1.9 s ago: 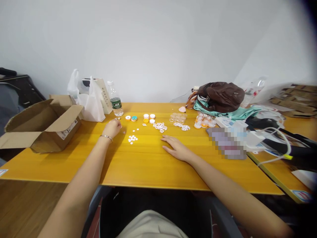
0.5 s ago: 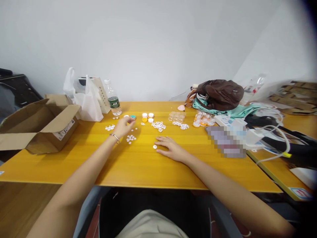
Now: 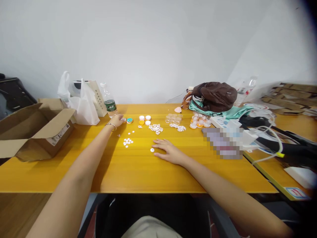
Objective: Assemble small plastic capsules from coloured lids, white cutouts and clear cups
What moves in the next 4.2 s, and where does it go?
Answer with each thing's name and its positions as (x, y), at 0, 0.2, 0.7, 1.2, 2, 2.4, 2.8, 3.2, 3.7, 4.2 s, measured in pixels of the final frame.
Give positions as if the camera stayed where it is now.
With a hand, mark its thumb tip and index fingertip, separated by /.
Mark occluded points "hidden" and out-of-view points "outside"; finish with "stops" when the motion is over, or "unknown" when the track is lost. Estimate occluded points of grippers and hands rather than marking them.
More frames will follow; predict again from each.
white round plastic lid: (122, 117) (123, 116) (152, 148) (153, 150) stops
tiny plastic pin: hidden hidden hidden hidden hidden hidden hidden (119, 134) (152, 147) (152, 147)
right hand: (155, 154)/(152, 147) (155, 155)/(152, 147) (156, 157)/(154, 140) (154, 154)/(152, 143) (155, 153)/(152, 147) (155, 153)/(152, 148) (155, 153)/(152, 147) (155, 153)/(151, 144) (154, 149)/(154, 150) (154, 149)/(154, 150)

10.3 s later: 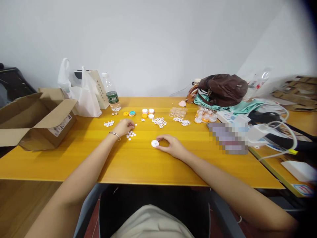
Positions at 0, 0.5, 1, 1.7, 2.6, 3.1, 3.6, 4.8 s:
tiny white plastic piece: (133, 126) (149, 138) hidden hidden hidden hidden hidden hidden
tiny white plastic piece: (136, 125) (136, 125) (136, 125) hidden (144, 128) (158, 140) (157, 145) hidden
left hand: (133, 127)/(134, 127) (147, 137)/(149, 138) (153, 146)/(153, 145) (137, 127)/(139, 127) (142, 129)/(143, 130) (156, 144)/(157, 138) (155, 149)/(157, 144) (155, 144)/(159, 138)
right hand: (157, 147)/(157, 140) (157, 147)/(156, 141) (156, 147)/(156, 140) (156, 148)/(154, 142) (161, 138)/(160, 135) (161, 142)/(158, 142) (160, 148)/(157, 147) (158, 145)/(161, 138)

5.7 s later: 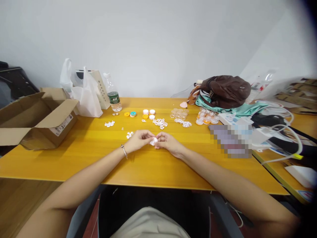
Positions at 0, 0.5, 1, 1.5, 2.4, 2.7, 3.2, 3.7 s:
white round plastic lid: (154, 141) (154, 138) (156, 138) stops
left hand: (155, 139)/(155, 138) (152, 135)/(155, 133) (155, 138)/(154, 137) (155, 138)/(154, 138) (155, 139)/(154, 138) (155, 139)/(154, 138) (154, 140)/(155, 140) (153, 145)/(157, 146)
right hand: (154, 144)/(157, 139) (157, 139)/(156, 136) (156, 135)/(158, 136) (157, 136)/(161, 137) (157, 136)/(161, 138) (157, 136)/(162, 138) (159, 136)/(163, 138) (160, 137)/(164, 139)

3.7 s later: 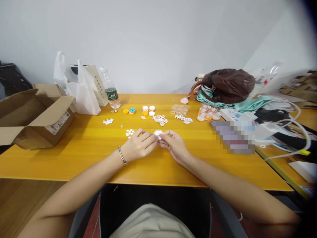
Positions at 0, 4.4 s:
right hand: (160, 134)/(164, 136) (158, 134)/(158, 133)

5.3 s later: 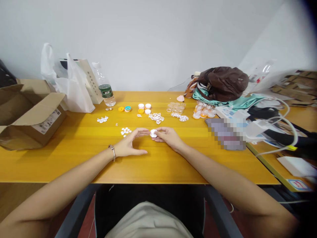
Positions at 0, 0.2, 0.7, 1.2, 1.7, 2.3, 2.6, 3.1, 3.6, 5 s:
white round plastic lid: (154, 134) (153, 133) (150, 138) (149, 145) (150, 149) (150, 149) (149, 147) (150, 144) (153, 138) (150, 140)
left hand: (145, 154)/(149, 131) (146, 153)/(149, 131) (145, 138)/(146, 132) (147, 141)/(148, 141) (150, 145)/(149, 145) (151, 146)/(148, 144) (150, 145)/(147, 144) (150, 140)/(149, 140) (152, 135)/(152, 134) (140, 112)/(138, 109)
right hand: (153, 132)/(153, 132) (153, 132)/(154, 132) (150, 137)/(150, 137) (148, 142)/(150, 143) (150, 147)/(151, 146) (150, 147)/(151, 145) (151, 149)/(151, 145) (152, 142)/(152, 140) (153, 136)/(154, 134) (151, 147)/(150, 138)

